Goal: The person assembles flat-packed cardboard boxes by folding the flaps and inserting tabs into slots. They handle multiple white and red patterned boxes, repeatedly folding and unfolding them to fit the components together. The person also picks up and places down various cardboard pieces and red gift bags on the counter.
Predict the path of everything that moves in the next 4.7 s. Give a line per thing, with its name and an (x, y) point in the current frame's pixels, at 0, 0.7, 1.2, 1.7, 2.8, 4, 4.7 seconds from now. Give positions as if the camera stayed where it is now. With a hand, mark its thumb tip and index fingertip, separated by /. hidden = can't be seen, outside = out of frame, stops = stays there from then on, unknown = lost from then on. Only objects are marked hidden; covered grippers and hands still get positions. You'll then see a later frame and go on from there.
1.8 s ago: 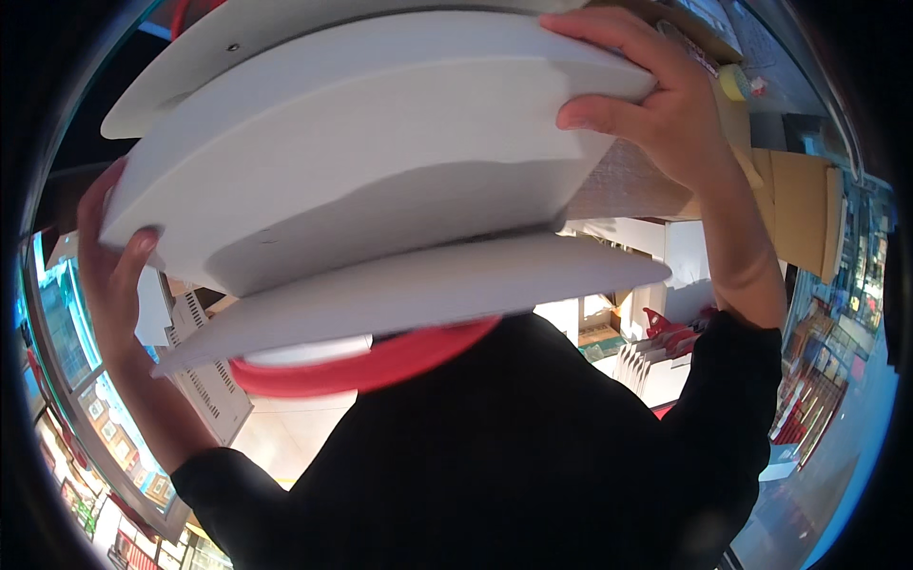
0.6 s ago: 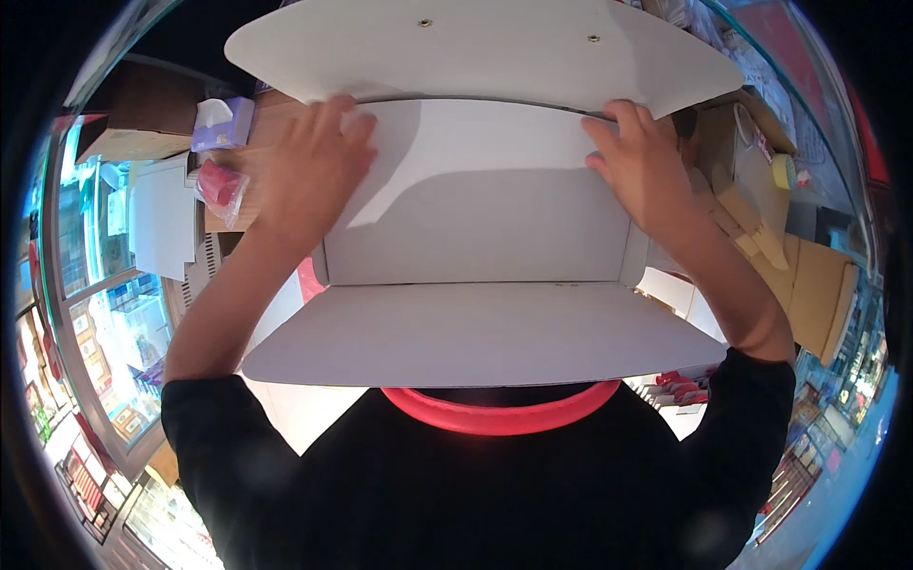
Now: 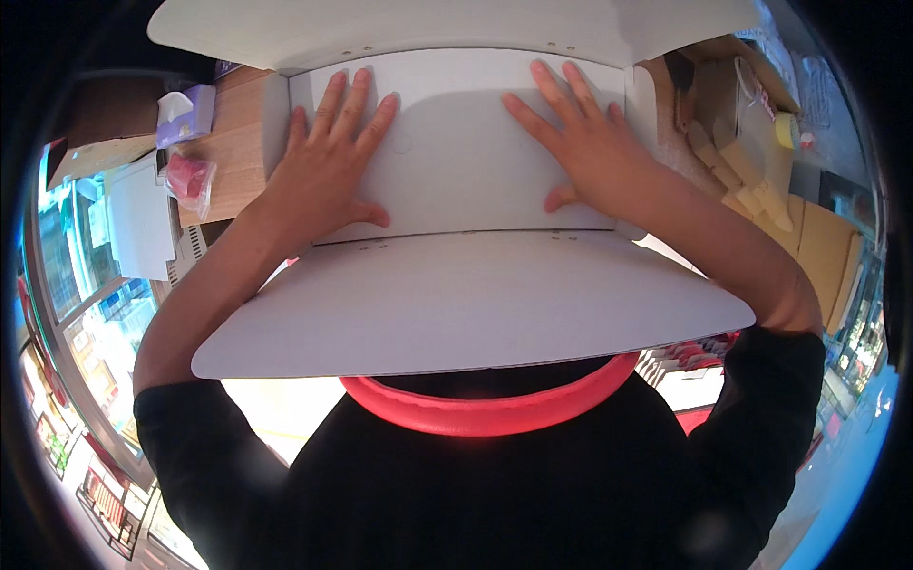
white cardboard insert panel: (456, 140) (457, 146) (454, 147) (454, 147) (493, 166) (493, 349) hidden
red patterned gift box with handles: (459, 192) (459, 192) (459, 192) (459, 192) (510, 129) (515, 394) (502, 385)
left hand: (370, 210)/(394, 98) (381, 209)/(402, 103) (389, 208)/(408, 108) (395, 207)/(409, 110) (262, 146)/(237, 109) (454, 317)/(458, 304) (407, 304)/(407, 288)
right hand: (559, 190)/(513, 101) (551, 186)/(491, 107) (538, 186)/(484, 110) (539, 183)/(481, 111) (608, 130)/(639, 92) (514, 416)/(520, 402) (468, 390)/(464, 385)

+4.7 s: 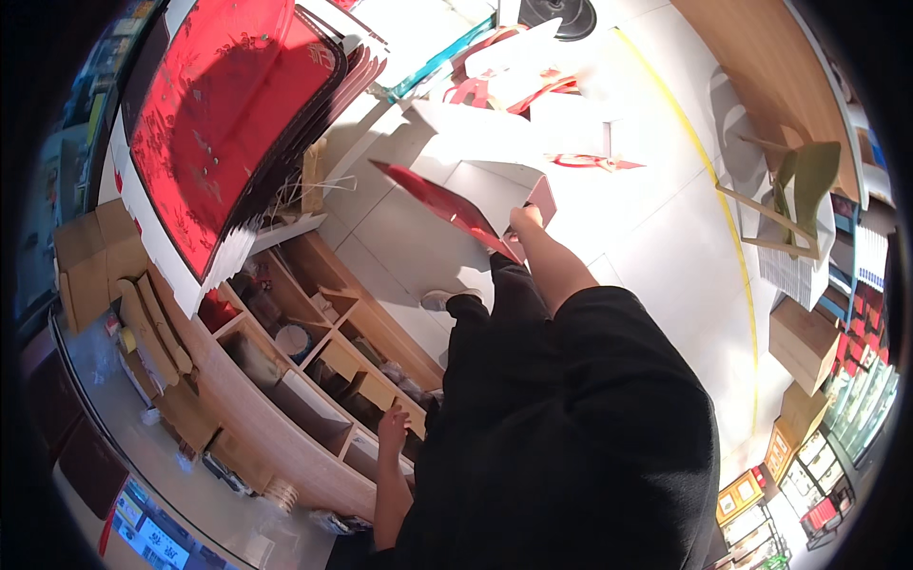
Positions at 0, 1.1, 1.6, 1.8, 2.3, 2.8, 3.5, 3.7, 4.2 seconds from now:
red patterned gift box with handles: (471, 192) (352, 267) stops
red patterned gift box with handles: (214, 121) (214, 121) (196, 101) (179, 113) (78, 278) (223, 466) (224, 495) (223, 508) (238, 551)
left hand: (403, 414)/(403, 407) (452, 427)/(453, 421) (419, 445)/(419, 440) (421, 444)/(421, 439) (315, 484)/(307, 476) (287, 539)/(263, 545) (285, 528)/(261, 532) (271, 528)/(248, 532) outside
right hand: (517, 213)/(522, 211) (364, 215)/(373, 217) (217, 146)/(222, 166) (181, 158)/(185, 168) (63, 374)/(54, 354) (133, 474)/(131, 439) (268, 518)/(234, 498) (276, 545)/(234, 520) (273, 513)/(250, 501)

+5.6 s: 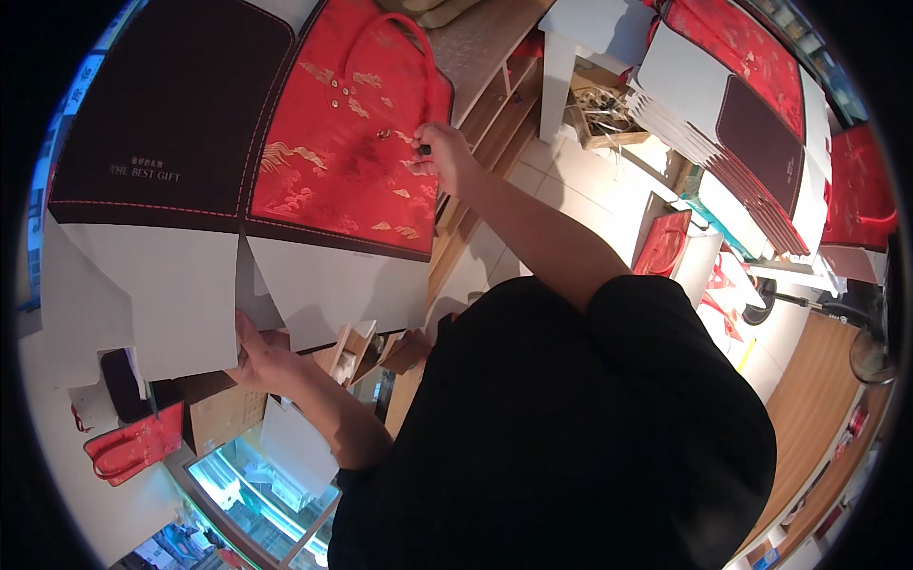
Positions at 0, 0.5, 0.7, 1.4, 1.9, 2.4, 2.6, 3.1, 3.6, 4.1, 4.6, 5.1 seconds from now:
red patterned gift box with handles: (264, 171) (264, 175) (267, 177) (275, 181) (284, 185) (285, 203) (292, 200) (304, 200) (316, 193) (311, 196) (306, 199) (299, 196)
small black knob-like tool: (424, 148) (418, 151) (415, 152) (405, 156) hidden hidden hidden hidden hidden (419, 152) (409, 154) (409, 149)
left hand: (232, 314)/(221, 313) (239, 328)/(227, 324) (241, 332)/(227, 327) (251, 340)/(242, 336) (259, 341)/(241, 340) (270, 342)/(249, 340) (274, 344)/(252, 342) (277, 340)/(263, 339) (289, 335)/(280, 336) (282, 336)/(269, 336) (284, 345)/(260, 342) (278, 342)/(255, 336)
right hand: (420, 130)/(415, 136) (386, 146)/(398, 137) (391, 147)/(402, 138) (392, 139)/(399, 154) (385, 153)/(404, 148) (391, 155)/(405, 144) (394, 154)/(408, 144) (398, 150)/(416, 143) (397, 145)/(412, 137) (401, 130)/(403, 150) stops

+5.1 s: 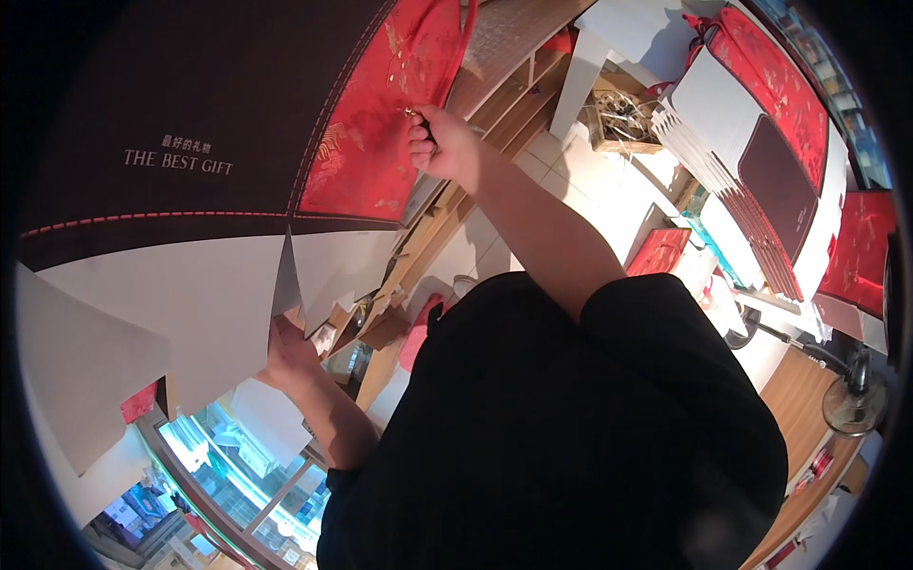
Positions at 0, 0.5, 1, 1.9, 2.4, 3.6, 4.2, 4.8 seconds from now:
red patterned gift box with handles: (302, 164) (272, 161) (264, 163) (258, 157) stops
small black knob-like tool: (425, 128) hidden hidden hidden (397, 125) (411, 129) (397, 116) (410, 112)
left hand: (265, 318)/(241, 309) (252, 308)/(232, 298) (244, 308)/(230, 298) (225, 309)/(214, 295) (223, 313)/(216, 295) (220, 313)/(212, 299) stops
right hand: (416, 107)/(417, 123) (405, 121)/(416, 108) (398, 117)/(415, 114) (399, 120)/(409, 111) (390, 107)/(387, 132) (386, 112)/(393, 127) (388, 119)/(399, 111) (392, 113)/(401, 110)

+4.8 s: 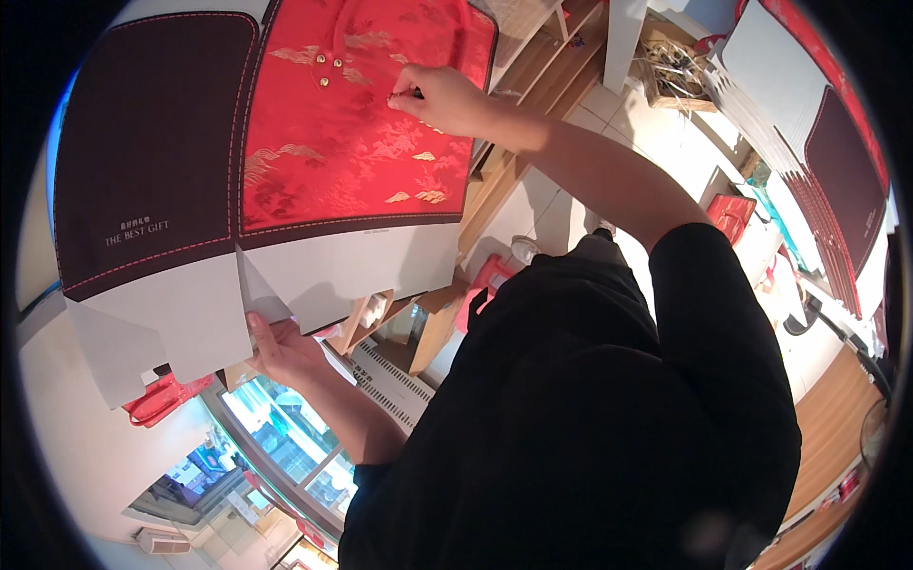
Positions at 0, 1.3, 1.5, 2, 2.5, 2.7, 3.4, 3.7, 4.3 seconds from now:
red patterned gift box with handles: (254, 174) (255, 169) (260, 174) (264, 162) (271, 173) (269, 165) (275, 183) (280, 183) (289, 176)
small black knob-like tool: (414, 94) hidden hidden (426, 111) (645, 99) hidden hidden hidden hidden
left hand: (251, 321)/(240, 308) (251, 318)/(240, 310) (254, 321)/(245, 310) (250, 322)/(246, 311) (254, 320)/(247, 314) (251, 323)/(246, 318) (274, 318)/(257, 311) (281, 315)/(263, 308) (298, 313)/(274, 308)
right hand: (392, 99)/(405, 93) (396, 94)/(412, 89) (395, 102)/(414, 94) (411, 93)/(413, 109) (633, 95)/(638, 91) (616, 66)/(611, 68) (424, 103)/(432, 89) (416, 95)/(430, 96) (431, 103)/(439, 92)

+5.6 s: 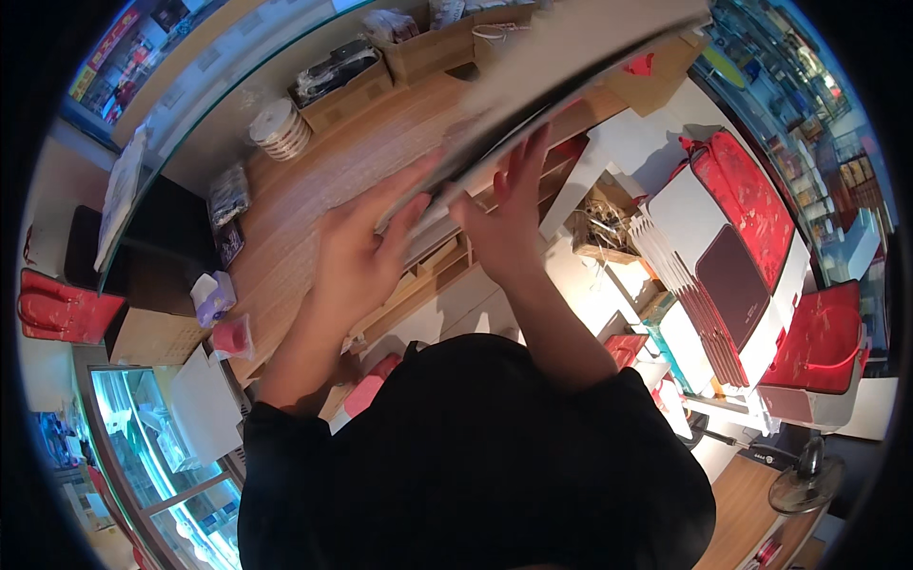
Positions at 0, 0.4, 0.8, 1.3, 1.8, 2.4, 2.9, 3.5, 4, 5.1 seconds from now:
red patterned gift box with handles: (535, 107) (491, 178) (407, 194) (369, 186) (372, 175) (345, 161) (353, 145) (344, 177) (351, 158) (348, 182)
left hand: (408, 207)/(422, 163) (368, 149)/(419, 105) (318, 216)/(356, 186) (342, 254)/(370, 218) (376, 251)/(391, 214) (328, 247)/(299, 183) (342, 233)/(304, 175) (323, 270)/(272, 248) (345, 257)/(288, 230) (302, 261)/(275, 240)
right hand: (446, 195)/(544, 130) (585, 259)/(606, 199) (531, 256)/(536, 218) (496, 274)/(492, 269) (437, 192)/(431, 172) (420, 195)/(397, 174) (428, 174)/(404, 157) (399, 186)/(378, 188) (430, 147)/(400, 155) (428, 167)/(417, 122)

